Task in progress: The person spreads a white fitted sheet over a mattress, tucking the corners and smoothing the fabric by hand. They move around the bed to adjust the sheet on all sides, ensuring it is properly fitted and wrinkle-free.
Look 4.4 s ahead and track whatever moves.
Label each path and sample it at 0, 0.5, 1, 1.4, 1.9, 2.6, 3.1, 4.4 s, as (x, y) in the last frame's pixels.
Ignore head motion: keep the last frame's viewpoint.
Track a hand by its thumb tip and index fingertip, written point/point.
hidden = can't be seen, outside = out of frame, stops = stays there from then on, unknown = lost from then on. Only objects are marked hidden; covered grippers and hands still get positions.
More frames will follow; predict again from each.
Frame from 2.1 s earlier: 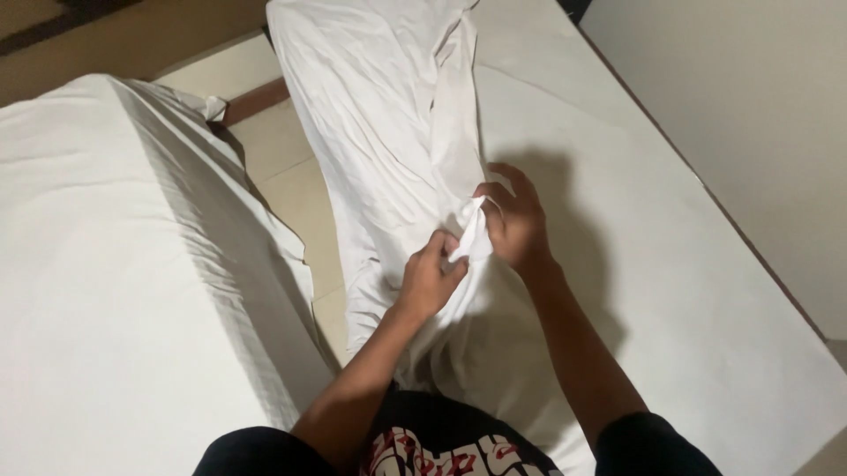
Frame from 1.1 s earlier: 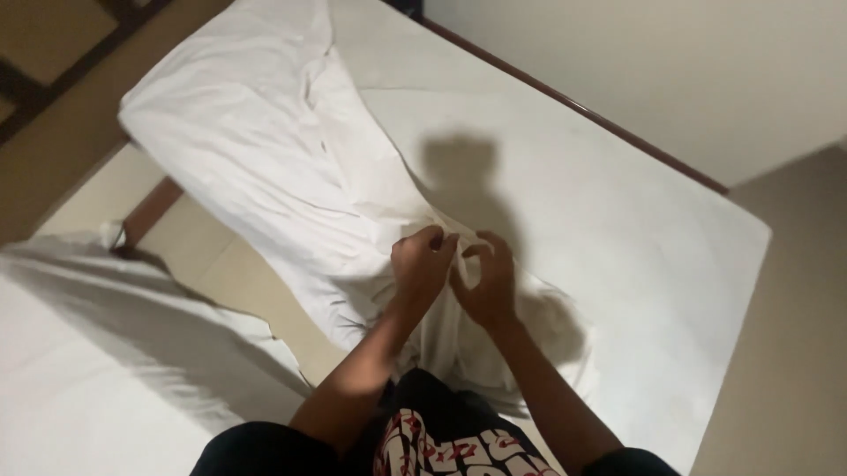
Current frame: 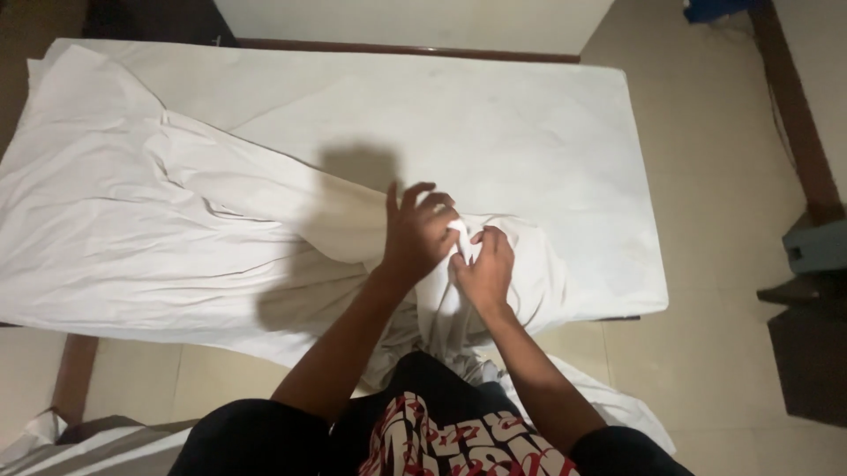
white bed sheet: (304, 245) (298, 247) (322, 243) (383, 243) (443, 278) (465, 311) (549, 314) (688, 349)
left hand: (453, 224)/(451, 220) (443, 218)/(437, 209) (473, 206)/(471, 195) (511, 215)/(508, 208) (572, 276)/(556, 257) (542, 327)/(533, 323) (612, 319)/(609, 315) (758, 363)/(762, 368)
right hand: (459, 257)/(478, 237) (501, 283)/(515, 278) (594, 246)/(595, 249) (588, 235)/(595, 235) (576, 237)/(585, 237) (565, 269)/(572, 265) (617, 273)/(608, 258) (691, 277)/(690, 274)

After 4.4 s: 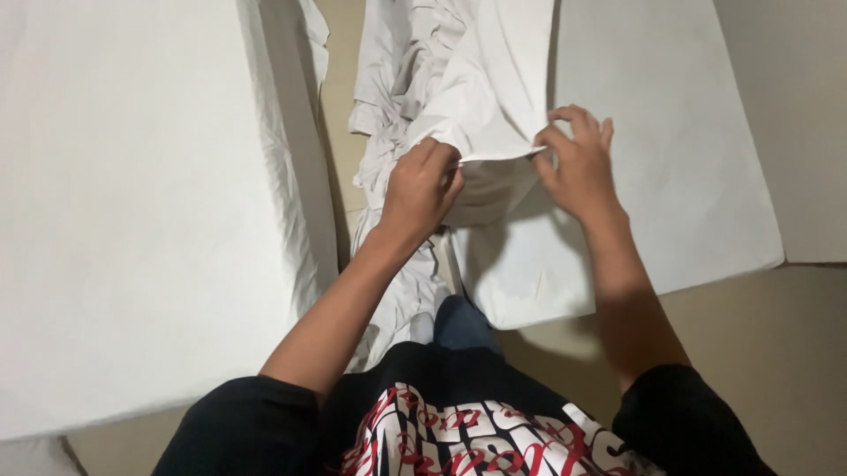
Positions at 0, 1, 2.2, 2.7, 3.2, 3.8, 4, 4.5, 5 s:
white bed sheet: (457, 106) (489, 129) (528, 187) (560, 171) (586, 181) (653, 209) (675, 208) (709, 195) (736, 191)
left hand: (459, 171)/(454, 163) (574, 226)/(570, 223) (704, 370)/(709, 367) (771, 351)/(787, 354) outside outside outside outside outside
right hand: (539, 160)/(541, 151) (668, 197)/(679, 193) (770, 260)/(777, 261) outside outside outside outside outside outside

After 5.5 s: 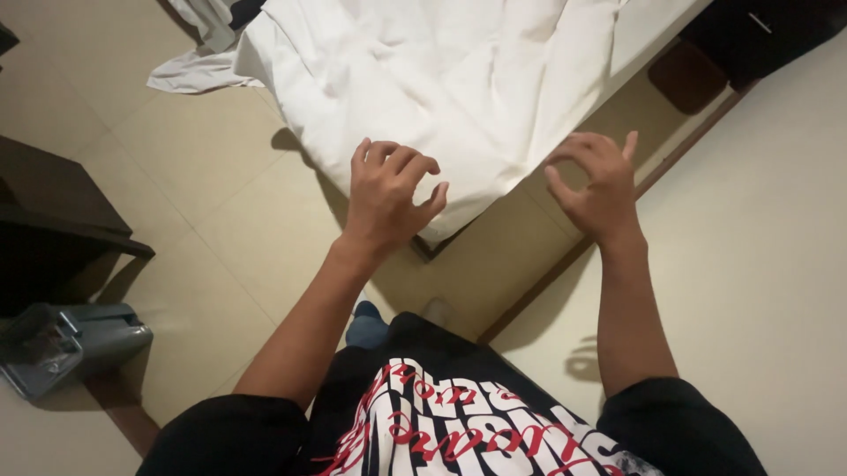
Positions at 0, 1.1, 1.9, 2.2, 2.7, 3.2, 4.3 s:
white bed sheet: (443, 86) (443, 86) (443, 86) (443, 86) (432, 121) (433, 130) (433, 138)
left hand: (440, 184)/(431, 174) (405, 153)/(396, 124) (424, 117)/(417, 87) (424, 132)/(418, 108) (425, 137)/(419, 132) (418, 138)/(416, 134) (420, 155)/(421, 153)
right hand: (550, 171)/(553, 167) (502, 137)/(509, 102) (455, 104)/(459, 68) (442, 133)/(447, 101) (445, 129)/(446, 126) (449, 134)/(454, 133) (453, 163)/(455, 160)

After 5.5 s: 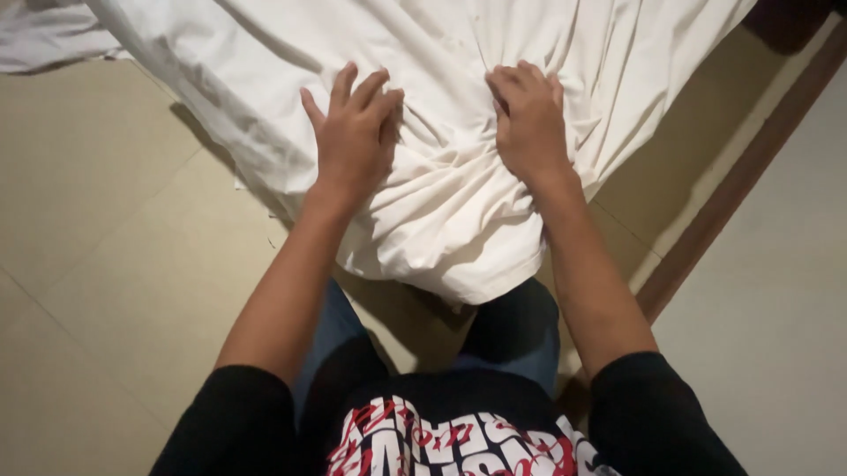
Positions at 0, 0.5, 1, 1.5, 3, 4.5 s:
white bed sheet: (437, 93) (428, 121) (435, 105) (415, 110) (415, 110) (417, 101)
left hand: (393, 119)/(401, 97) (376, 142)/(374, 140) (434, 186)/(436, 184) (386, 154)/(382, 110) (368, 161)/(378, 131) (451, 205)/(459, 166)
right hand: (500, 103)/(489, 77) (513, 133)/(511, 131) (581, 141)/(578, 137) (435, 162)/(453, 100) (440, 189)/(455, 164) (514, 189)/(508, 170)

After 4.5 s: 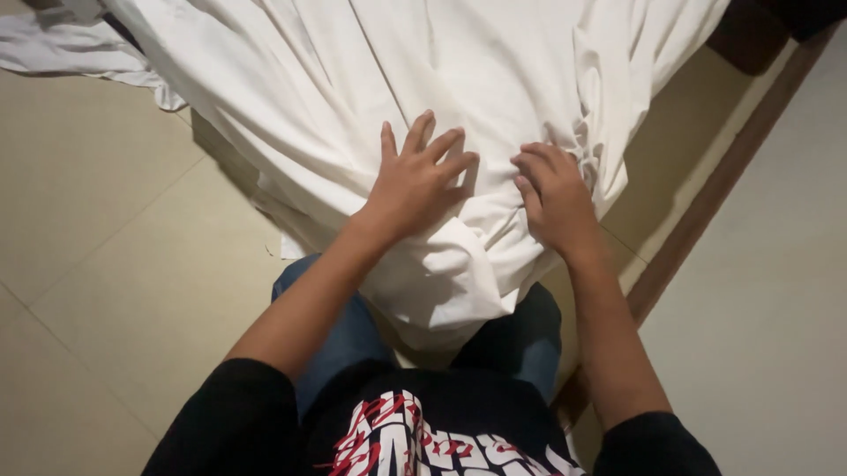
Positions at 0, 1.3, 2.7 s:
white bed sheet: (430, 99) (476, 118) (430, 91)
left hand: (463, 196)/(471, 159) (490, 172)/(474, 121) (470, 175)/(466, 128)
right hand: (521, 180)/(516, 162) (498, 175)/(520, 122) (493, 170)/(517, 128)

